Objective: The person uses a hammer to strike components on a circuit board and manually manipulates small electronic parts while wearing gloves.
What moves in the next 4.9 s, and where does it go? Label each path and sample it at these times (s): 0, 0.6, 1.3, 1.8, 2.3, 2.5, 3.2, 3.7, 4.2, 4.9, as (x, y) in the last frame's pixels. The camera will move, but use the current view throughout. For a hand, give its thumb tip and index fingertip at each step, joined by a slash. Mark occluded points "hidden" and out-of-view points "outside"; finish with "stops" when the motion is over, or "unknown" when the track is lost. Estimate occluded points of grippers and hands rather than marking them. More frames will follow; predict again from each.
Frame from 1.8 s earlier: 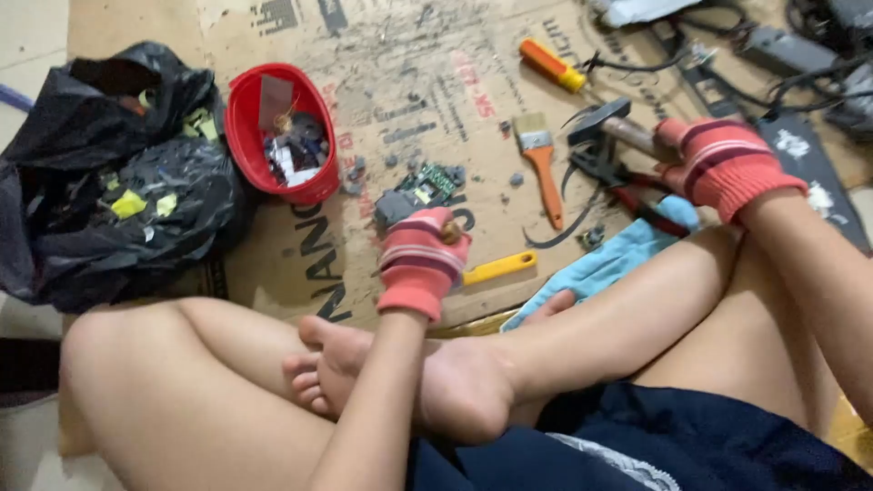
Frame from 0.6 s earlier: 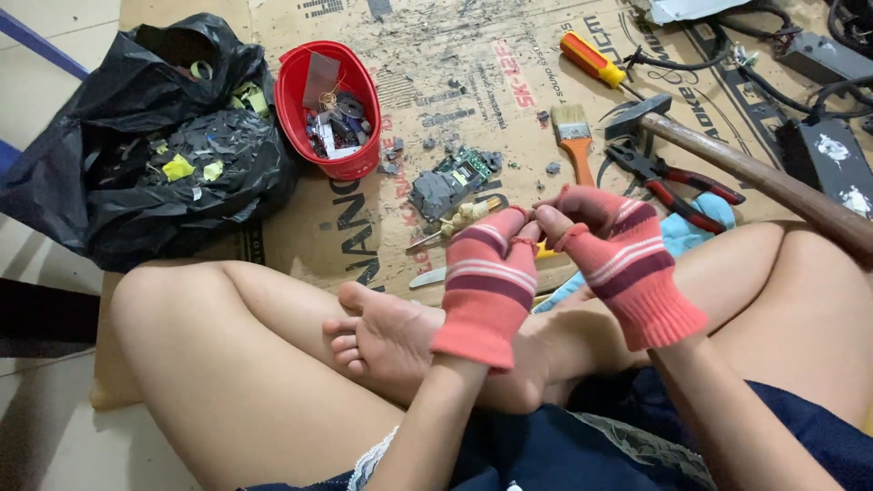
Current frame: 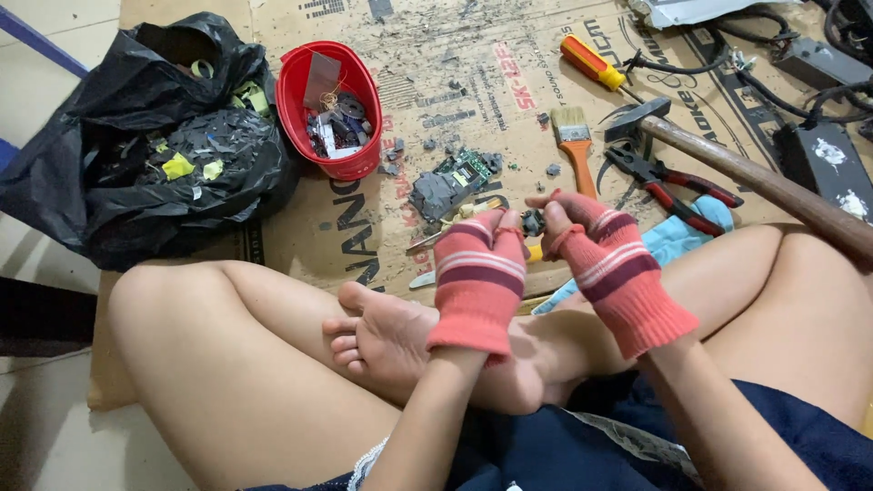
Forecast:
amber-handled screwdriver: (457, 221) (457, 221) (457, 221) (457, 221) (457, 221) (457, 221) (457, 221) (457, 221) (457, 221) (478, 135)
small black and yellow electronic component: (532, 221) (538, 221) (549, 219) (566, 208) (541, 185) (541, 183) (540, 198) (526, 184) stops
left hand: (509, 207)/(523, 228) (514, 230)/(507, 224) (514, 227)/(517, 220) (343, 169)/(334, 169) (272, 127)/(258, 121) (258, 144)/(242, 135) (238, 171)/(212, 152) (231, 170)/(200, 146) (292, 170)/(264, 127) (516, 107)/(491, 111)
right hand: (549, 201)/(530, 215) (547, 204)/(532, 219) (556, 222)/(534, 213) (561, 216)/(535, 206) (528, 200)/(522, 188) (534, 201)/(534, 183) (526, 217)/(533, 198) (535, 198)/(548, 172) (551, 179)/(555, 187) (582, 182)/(578, 198)

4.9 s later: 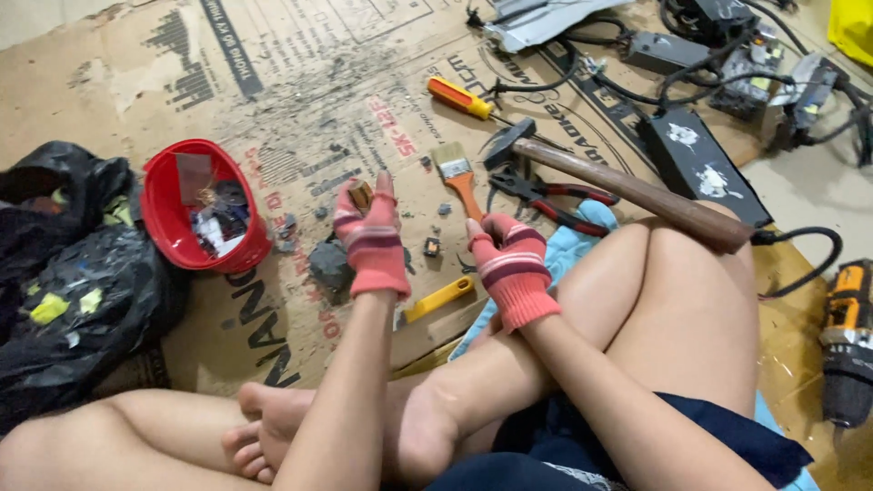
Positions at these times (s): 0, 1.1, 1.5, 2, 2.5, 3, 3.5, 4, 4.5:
wooden-handled hammer: (614, 183) (593, 174) (567, 222) (527, 270) (524, 234) (532, 289) (516, 297) (507, 302) (508, 304)
amber-handled screwdriver: (362, 200) (402, 203) (430, 197) (435, 191) (443, 204) (323, 224) (340, 199) (311, 214) (333, 233)
left hand: (384, 172)/(367, 176) (420, 178)/(421, 195) (437, 172)/(440, 187) (448, 165)/(449, 175) (452, 182)/(453, 197) (370, 198)/(371, 210) (375, 182)/(376, 193) (356, 197)/(355, 207) (366, 209)/(365, 220)
right hand: (470, 226)/(472, 241) (539, 189)/(552, 139) (522, 223)/(536, 151) (511, 219)/(498, 171) (519, 235)/(491, 160) (511, 249)/(514, 188) (491, 274)/(499, 224) (494, 281)/(493, 219) (487, 282)/(493, 229)

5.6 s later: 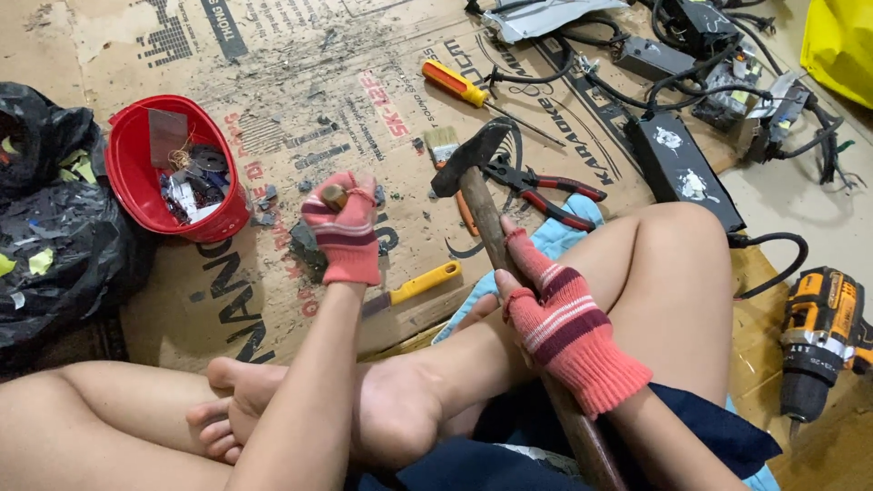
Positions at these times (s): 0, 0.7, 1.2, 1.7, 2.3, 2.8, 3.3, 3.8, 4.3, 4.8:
wooden-handled hammer: (516, 293) (482, 261) (496, 224) (468, 248) (576, 259) stops
amber-handled screwdriver: (334, 200) (352, 195) (384, 193) (376, 196) (269, 225) (276, 249) (331, 237) (342, 243) (350, 240) (362, 244)
small black and yellow electronic component: (386, 241) (386, 241) (386, 241) (386, 241) (386, 241) (386, 241) (362, 257) (366, 260) (372, 253) (390, 254)
left hand: (375, 178)/(374, 188) (375, 183)/(371, 179) (404, 186)/(399, 188) (396, 187)/(395, 191) (300, 201)/(290, 215) (307, 227)/(299, 234) (365, 226)/(358, 220) (377, 236)/(369, 232) (386, 234)/(377, 231) (400, 246)/(390, 234)
right hand: (506, 280)/(501, 216) (465, 260)/(424, 187) (470, 250)/(434, 180) (449, 239)/(411, 165) (526, 246)/(509, 183) (411, 283)/(409, 260) (398, 232)/(385, 237) (396, 228)/(395, 241) (394, 233)/(389, 241) (399, 240)/(389, 245)

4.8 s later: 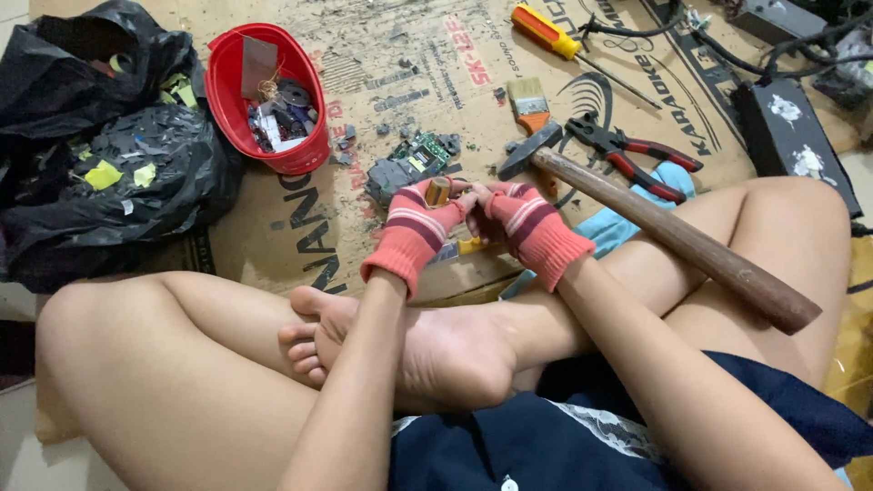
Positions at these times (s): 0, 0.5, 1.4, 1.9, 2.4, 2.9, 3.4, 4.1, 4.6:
amber-handled screwdriver: (436, 195) (447, 195) (438, 190) (439, 193) (434, 191) (428, 197) (424, 208) (416, 199) (375, 179)
left hand: (474, 199)/(464, 188) (477, 197)/(465, 192) (476, 190)/(467, 185) (476, 193)/(465, 187) (475, 190)/(463, 185) (466, 195)/(454, 189) (457, 188)/(455, 195) (463, 198)/(447, 183) (401, 146)/(397, 160)
right hand: (473, 193)/(462, 198) (485, 194)/(477, 203) (482, 182)/(477, 196) (486, 194)/(485, 197) (490, 192)/(486, 191) (487, 206)/(484, 213) (492, 198)/(490, 208) (482, 178)/(477, 198) (472, 217)/(481, 209)

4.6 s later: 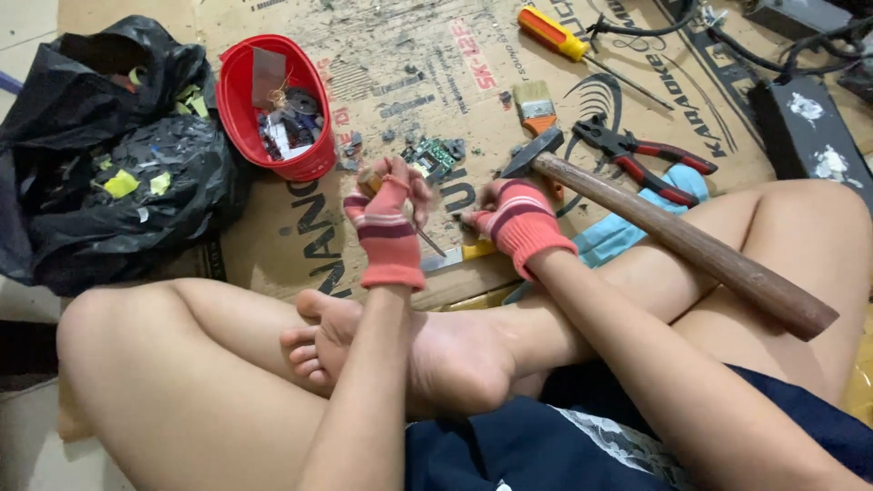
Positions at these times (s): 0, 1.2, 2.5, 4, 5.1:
wooden-handled hammer: (667, 228) (667, 228) (667, 228) (582, 207) (611, 245)
amber-handled screwdriver: (374, 187) (430, 173) (387, 142) (452, 142) (448, 164)
left hand: (399, 154)/(396, 168) (452, 137)/(453, 145) (413, 108)/(417, 122) (475, 128)/(474, 146) (467, 150)/(466, 161)
right hand: (470, 224)/(480, 216) (526, 216)/(517, 215) (491, 204)/(490, 193) (521, 120)/(498, 11) (543, 148)/(513, 88)

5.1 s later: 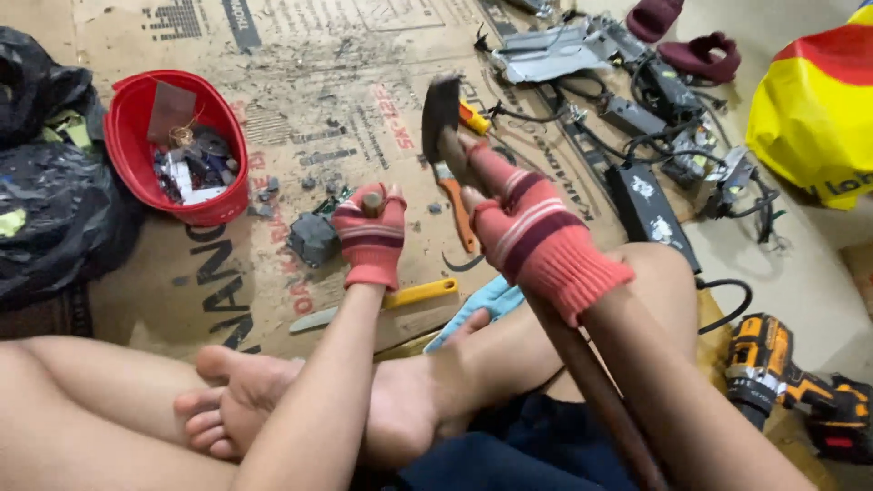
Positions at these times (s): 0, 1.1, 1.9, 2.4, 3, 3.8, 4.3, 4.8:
wooden-handled hammer: (535, 286) (501, 286) (501, 298) (496, 299) (487, 301) (517, 297) (517, 212) (502, 300)
amber-handled screwdriver: (372, 203) (275, 250) (303, 210) (318, 211) (328, 199) (347, 213) (356, 203) (373, 198)
left hand: (393, 190)/(392, 201) (306, 210)/(298, 226) (339, 184)/(333, 193) (356, 191)/(347, 207) (371, 192)/(361, 201) (376, 207)/(368, 212) (376, 202)/(381, 201) (390, 198)/(392, 206)
right hand: (476, 198)/(445, 140) (378, 251)/(370, 242) (444, 266)/(457, 240) (446, 268)/(455, 242) (450, 270)/(450, 243) (448, 241)/(453, 230) (472, 140)/(455, 45) (448, 201)/(430, 178)

